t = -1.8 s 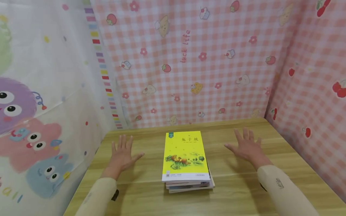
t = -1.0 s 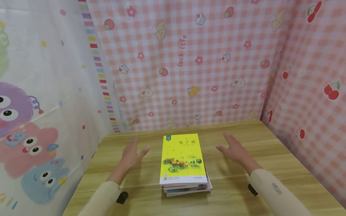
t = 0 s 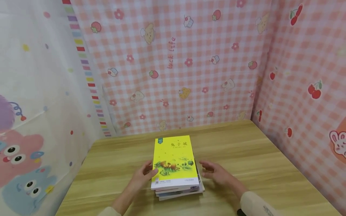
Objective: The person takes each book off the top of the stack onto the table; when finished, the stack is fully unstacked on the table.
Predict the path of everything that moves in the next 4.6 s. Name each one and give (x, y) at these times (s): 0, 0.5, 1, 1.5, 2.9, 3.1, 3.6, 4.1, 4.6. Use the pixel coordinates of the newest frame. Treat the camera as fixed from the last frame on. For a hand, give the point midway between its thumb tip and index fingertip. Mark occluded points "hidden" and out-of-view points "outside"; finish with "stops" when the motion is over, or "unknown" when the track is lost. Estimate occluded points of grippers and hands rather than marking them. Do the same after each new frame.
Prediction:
yellow book: (174, 161) (174, 161) (169, 160) (157, 156) (112, 152) (112, 154) (108, 155) stops
left hand: (155, 162) (157, 168) (150, 168) (138, 163) (96, 157) (102, 151) (135, 147) (157, 162) (162, 166)
right hand: (199, 164) (195, 171) (194, 172) (195, 172) stops

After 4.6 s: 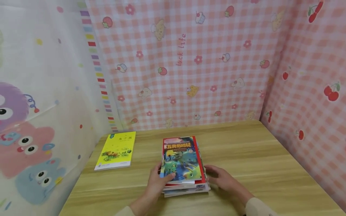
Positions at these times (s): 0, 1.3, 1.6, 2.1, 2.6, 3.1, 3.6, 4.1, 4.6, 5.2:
dark cartoon adventure book: (181, 159) (170, 159) (163, 155) (142, 138) (143, 143) (149, 144) stops
left hand: (168, 163) (155, 161) (148, 158) (129, 145) (131, 147) (139, 147) (143, 140) (144, 140) (151, 150) (162, 161)

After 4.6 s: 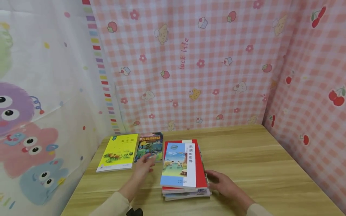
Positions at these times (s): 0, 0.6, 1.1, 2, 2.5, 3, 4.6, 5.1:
light blue and white book: (179, 164) (179, 164) (176, 165) (172, 167) (167, 167) (154, 162) hidden (97, 193)
left hand: (153, 152) (163, 163) (165, 168) (161, 169) (154, 168) (142, 165) unknown

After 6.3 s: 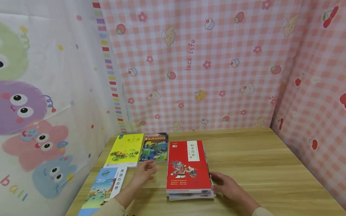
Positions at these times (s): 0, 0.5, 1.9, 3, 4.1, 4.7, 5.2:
red book: (188, 164) (188, 164) (181, 165) (156, 160) hidden hidden (147, 191)
left hand: (156, 161) (168, 165) (166, 166) (142, 160) unknown

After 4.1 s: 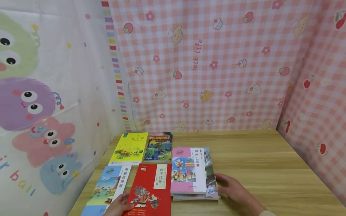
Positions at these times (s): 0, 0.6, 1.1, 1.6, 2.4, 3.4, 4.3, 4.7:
pink and white book: (188, 169) (188, 169) (188, 169) (188, 169) (188, 169) (197, 169) (218, 148) (229, 146)
right hand: (211, 178) (211, 177) (211, 177) (211, 171) (204, 166) (209, 169) (228, 151) (237, 148)

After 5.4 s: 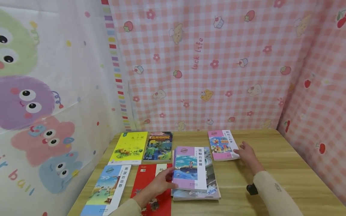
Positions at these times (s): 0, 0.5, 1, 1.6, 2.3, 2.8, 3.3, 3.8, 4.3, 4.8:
purple whale book: (190, 168) (190, 168) (190, 168) (196, 168) (199, 166) (200, 167) (204, 166) (214, 158) (230, 149) (255, 144)
right hand: (236, 144) (223, 147) (210, 159) (208, 163) (209, 165) (211, 168) (215, 166) (222, 158) (238, 149) (261, 145)

